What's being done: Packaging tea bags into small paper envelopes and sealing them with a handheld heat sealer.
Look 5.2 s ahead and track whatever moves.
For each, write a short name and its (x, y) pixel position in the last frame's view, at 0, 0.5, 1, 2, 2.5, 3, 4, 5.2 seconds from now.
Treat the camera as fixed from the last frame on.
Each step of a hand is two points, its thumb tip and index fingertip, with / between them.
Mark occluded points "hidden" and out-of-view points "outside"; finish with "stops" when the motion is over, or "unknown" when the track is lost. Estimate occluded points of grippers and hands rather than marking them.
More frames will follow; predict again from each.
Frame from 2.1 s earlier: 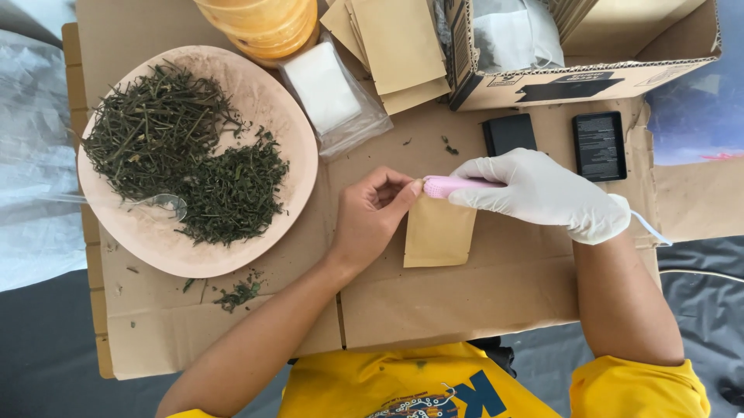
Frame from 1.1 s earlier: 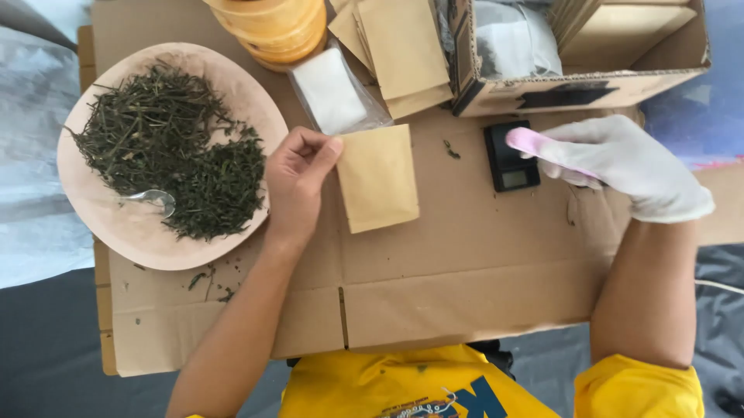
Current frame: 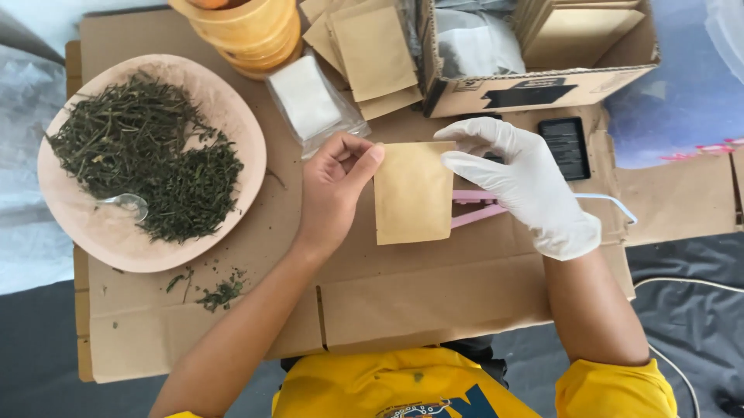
brown paper envelope: (414, 193) (594, 56) (593, 15) (564, 48) (572, 44) hidden hidden (584, 44)
left hand: (379, 149)/(372, 164) (558, 23)/outside outside (526, 37)/(549, 5) (536, 47)/(530, 40) outside (479, 39)/outside (361, 156)/(362, 135)
right hand: (445, 161)/(443, 136) (644, 22)/(653, 55) outside (621, 34)/(609, 40) (586, 41)/(604, 18) (570, 29)/(580, 23) outside/(572, 32) (432, 214)/(428, 152)

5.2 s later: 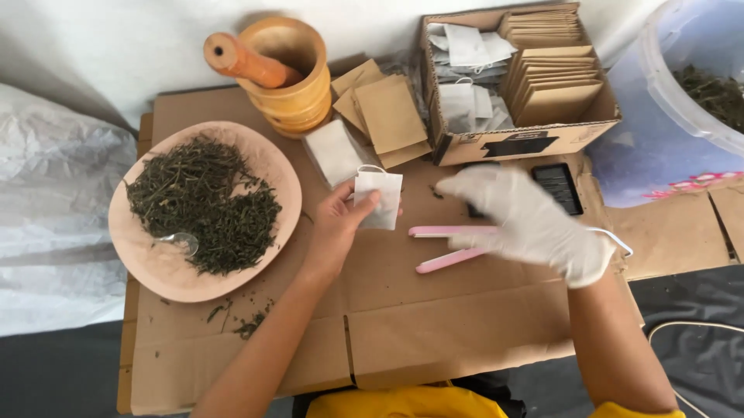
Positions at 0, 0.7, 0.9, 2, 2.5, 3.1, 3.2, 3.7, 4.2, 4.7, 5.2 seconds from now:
white tea bag with string: (378, 200) (380, 207) (380, 209) (390, 190) (398, 197) (473, 181) (480, 182) (500, 179) (495, 182) stops
left hand: (385, 192)/(385, 176) (376, 199)/(382, 189) (378, 201)/(383, 190) (393, 191)/(397, 184) (403, 200)/(401, 194) (398, 196)/(405, 194) stops
right hand: (447, 238)/(440, 186) (478, 224)/(512, 186) (475, 231)/(500, 200) (403, 183)/(405, 165) (401, 187)/(404, 178) (484, 167)/(480, 173) (492, 166)/(494, 175) (524, 150)/(523, 161) (543, 156)/(537, 170) (537, 155)/(526, 177) (517, 182)/(508, 165)

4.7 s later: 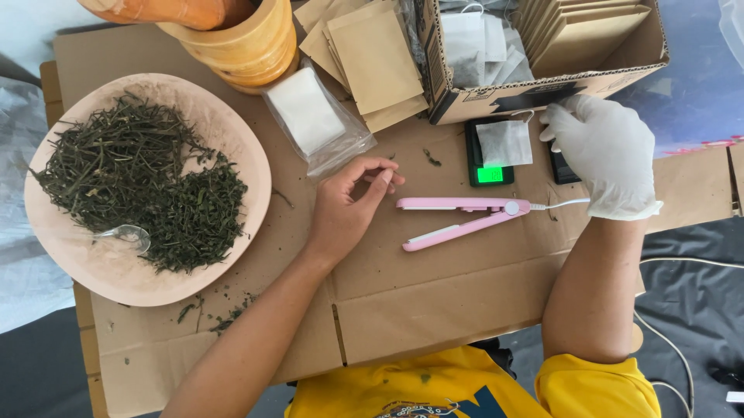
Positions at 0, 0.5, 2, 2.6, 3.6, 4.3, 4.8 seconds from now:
pink handheld heat sealer: (466, 217) (466, 217) (466, 217) (452, 177) (429, 179) stops
white tea bag with string: (505, 144) (508, 148) (353, 152) (366, 183) (388, 187) stops
left hand: (387, 173)/(397, 172) (388, 173)/(397, 172) (349, 160)/(369, 139) (359, 165)/(367, 157) (379, 185)/(377, 178) (379, 186)/(381, 173) (377, 185)/(379, 180)
right hand: (561, 113)/(542, 139) (533, 147)/(520, 122) (427, 252)/(448, 198) (444, 207)/(436, 173) (401, 213)/(404, 162) (416, 199)/(419, 162) (413, 198)/(417, 163)

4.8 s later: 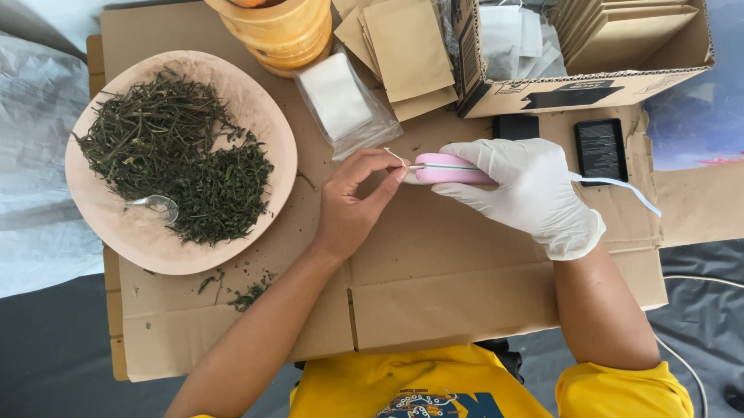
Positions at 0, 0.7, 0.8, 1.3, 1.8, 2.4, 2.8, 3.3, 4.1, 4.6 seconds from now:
left hand: (404, 171)/(407, 166) (406, 175)/(412, 168) (407, 175)/(411, 168) (406, 174)/(411, 166) (405, 172)/(411, 168) (408, 174)/(411, 166) (410, 178)/(413, 173) (409, 178)/(413, 180) (412, 181)/(407, 169) (413, 179)/(409, 176)

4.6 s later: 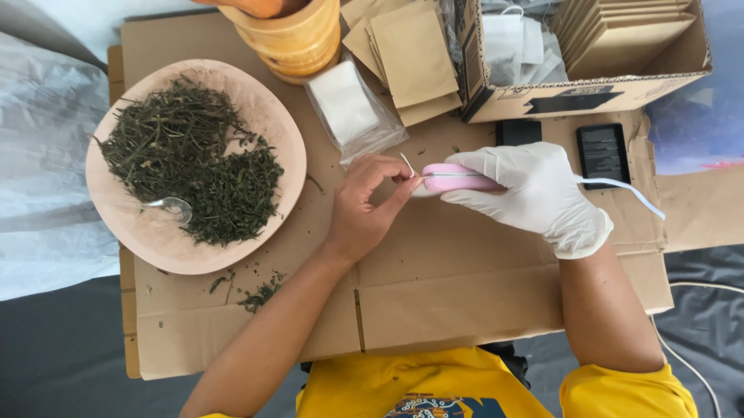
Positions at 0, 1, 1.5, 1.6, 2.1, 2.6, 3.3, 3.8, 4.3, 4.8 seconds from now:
pink handheld heat sealer: (464, 178) (464, 177) (476, 169) (478, 169) (480, 167) (474, 177) (471, 177) (472, 182) (460, 191) (462, 187)
white tea bag with string: (422, 186) (422, 186) (422, 177) (423, 177) (423, 175) (411, 182) (415, 193) (412, 215) (415, 218) (418, 215)
left hand: (417, 180)/(414, 177) (417, 179)/(415, 178) (407, 169)/(403, 171) (407, 170)/(401, 170) (399, 169)/(401, 166) (431, 198)/(429, 171) (424, 191)/(428, 189) (429, 202)/(431, 199) (432, 205)/(429, 201) (429, 207)/(422, 207)
right hand: (439, 200)/(445, 163) (438, 197)/(445, 167) (444, 191)/(452, 157) (445, 189)/(453, 157) (450, 186)/(456, 155) (442, 198)/(449, 163) (444, 198)/(447, 163) (443, 207)/(447, 163) (436, 218)/(436, 173) (437, 209)/(442, 175)

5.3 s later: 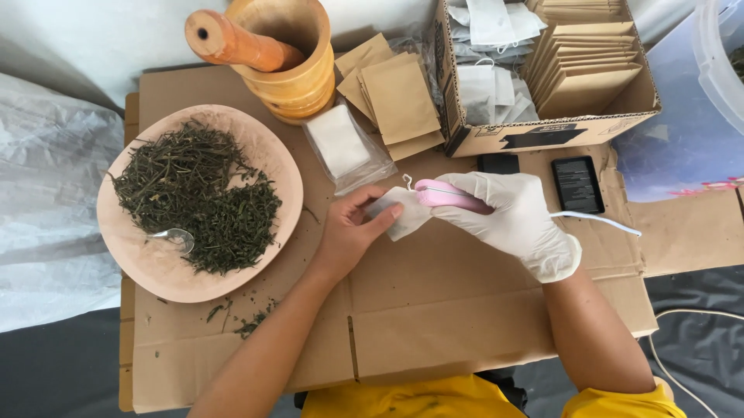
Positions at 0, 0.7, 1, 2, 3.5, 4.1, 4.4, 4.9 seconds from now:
pink handheld heat sealer: (453, 196) (446, 193) (440, 198) (436, 207) (455, 182) (462, 175) (469, 172) (495, 162)
white tea bag with string: (399, 212) (395, 200) (388, 199) (401, 189) (398, 190) (400, 191) (400, 193) (403, 196)
left hand: (404, 210)/(400, 199) (403, 224)/(408, 214) (412, 218)/(411, 205) (410, 219)/(408, 204) (409, 214)/(407, 219) stops
right hand: (420, 212)/(428, 181) (404, 201)/(424, 170) (406, 204)/(419, 178) (414, 219)/(422, 193) (438, 185)/(443, 167) (445, 178)/(452, 161) (453, 174)/(457, 160) (482, 155)/(476, 146)

